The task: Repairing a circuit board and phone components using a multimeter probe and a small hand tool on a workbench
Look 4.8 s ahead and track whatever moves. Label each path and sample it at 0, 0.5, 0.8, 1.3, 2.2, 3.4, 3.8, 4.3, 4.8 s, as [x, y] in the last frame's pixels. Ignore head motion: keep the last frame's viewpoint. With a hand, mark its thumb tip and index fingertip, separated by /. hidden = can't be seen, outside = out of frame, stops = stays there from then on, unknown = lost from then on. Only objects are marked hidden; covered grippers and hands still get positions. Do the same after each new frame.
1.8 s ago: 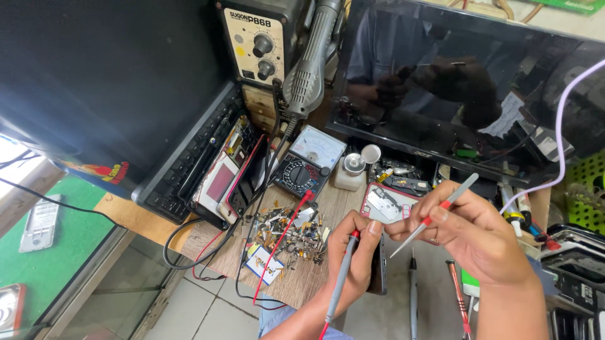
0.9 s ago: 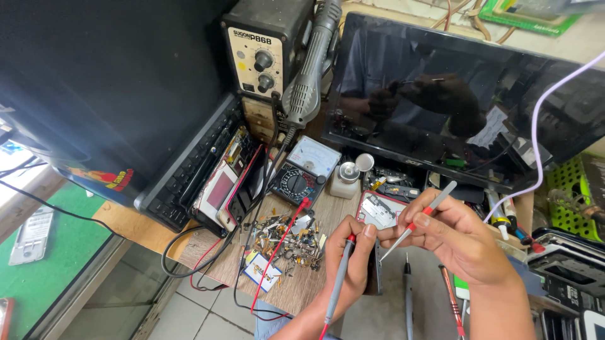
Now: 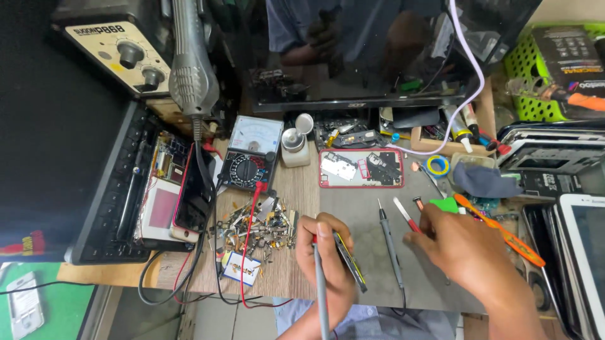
grey and red multimeter probe: [320, 288] [336, 303] [338, 314] outside [319, 323] [380, 300] [373, 297] [368, 293] [366, 293]
opened phone with exposed circuit board: [350, 262] [364, 278] [365, 284] [367, 309] [360, 305] [401, 262] [391, 257] stops
orange toothbrush: [501, 231] [501, 231] [501, 231] [501, 231] [501, 231] [459, 268] [451, 262] [442, 268] [441, 266]
small black phone board cover: hidden hidden hidden hidden [363, 240] [323, 240] stops
left hand: [323, 225]/[332, 242] [336, 252]/[346, 261] [332, 265]/[341, 269] [367, 329]/[337, 319] outside/[341, 294] [415, 273]/[384, 258] [408, 273]/[373, 254] stops
right hand: [409, 240]/[433, 236] [373, 330]/[370, 282] [372, 316]/[378, 288] [389, 324]/[386, 310] [385, 321]/[369, 309] [449, 274]/[444, 261] [444, 269]/[438, 255] [435, 275]/[430, 264] [433, 271]/[428, 260]

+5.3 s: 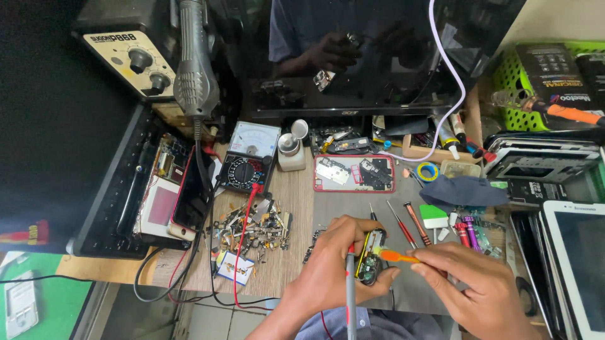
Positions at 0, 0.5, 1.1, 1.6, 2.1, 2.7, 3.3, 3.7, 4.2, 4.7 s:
right hand: [417, 268]/[415, 259] [417, 270]/[413, 260] [420, 266]/[418, 257] [413, 274]/[411, 264] [415, 272]/[410, 262] [415, 275]/[413, 263] [417, 269]/[415, 258] [417, 271]/[414, 260] [427, 262]/[424, 249] [416, 268]/[415, 258]

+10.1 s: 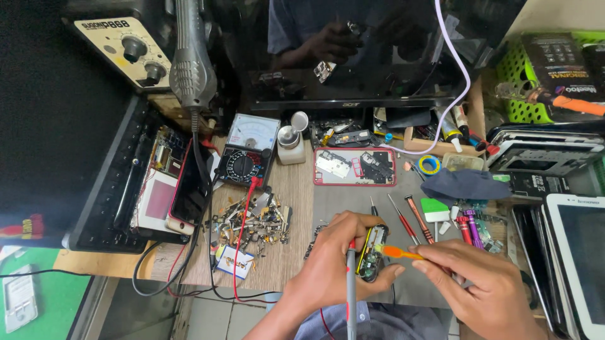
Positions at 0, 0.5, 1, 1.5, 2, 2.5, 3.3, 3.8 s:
orange toothbrush: [424, 258] [451, 241] [421, 255] [416, 259] [404, 260] [404, 258] stops
left hand: [396, 271]/[355, 248] [397, 271]/[353, 248] [393, 269]/[352, 246] [373, 266]/[352, 244] [375, 267]/[351, 241] [371, 262]/[350, 241] [374, 259]/[350, 241] [375, 256]/[352, 241]
right hand: [420, 265]/[418, 254] [445, 244]/[445, 231] [414, 260]/[411, 249] [404, 263]/[403, 249] [392, 266]/[392, 253] [393, 262]/[392, 253] [396, 254]/[396, 251] [398, 253]/[396, 245]

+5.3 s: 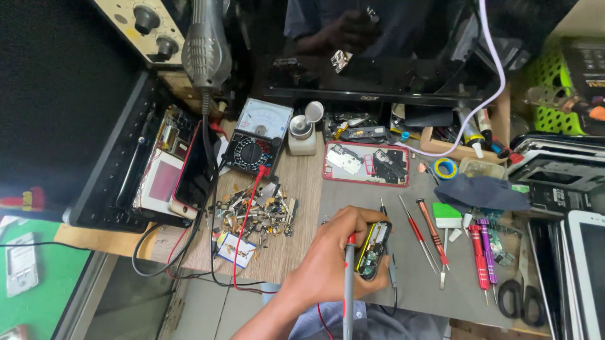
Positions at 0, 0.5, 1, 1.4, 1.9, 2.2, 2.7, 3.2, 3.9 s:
grey and red multimeter probe: [349, 285] [339, 298] [345, 307] [339, 302] [337, 287] [339, 283] [341, 276] [355, 270] [345, 267]
opened phone with exposed circuit board: [372, 250] [364, 260] [370, 266] [364, 260] [362, 254] [364, 248] [365, 238] [372, 228] [367, 226]
orange toothbrush: hidden hidden hidden [418, 257] [391, 264] [393, 259] [384, 238] [389, 224] [396, 219]
left hand: [380, 267]/[354, 242] [374, 274]/[342, 255] [380, 279]/[346, 260] [376, 274]/[343, 254] [367, 264]/[343, 246] [378, 257]/[346, 240] [375, 249]/[350, 233] [381, 243]/[356, 223] [375, 237]/[351, 222]

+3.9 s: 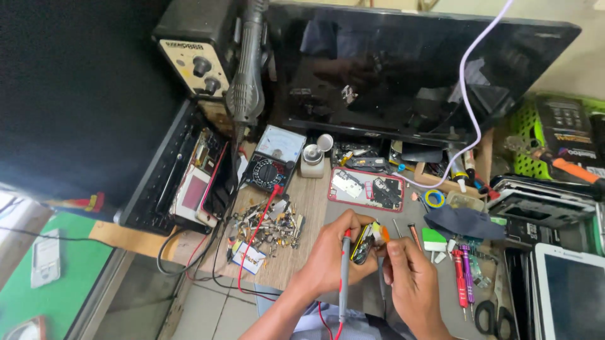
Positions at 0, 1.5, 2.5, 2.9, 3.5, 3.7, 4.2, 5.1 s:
right hand: [394, 246]/[387, 266] [387, 243]/[377, 260] [388, 247]/[376, 257] [392, 246]/[382, 252] [390, 241]/[383, 254] [389, 241]/[380, 252] [387, 245]/[379, 248] [385, 246]/[382, 252]

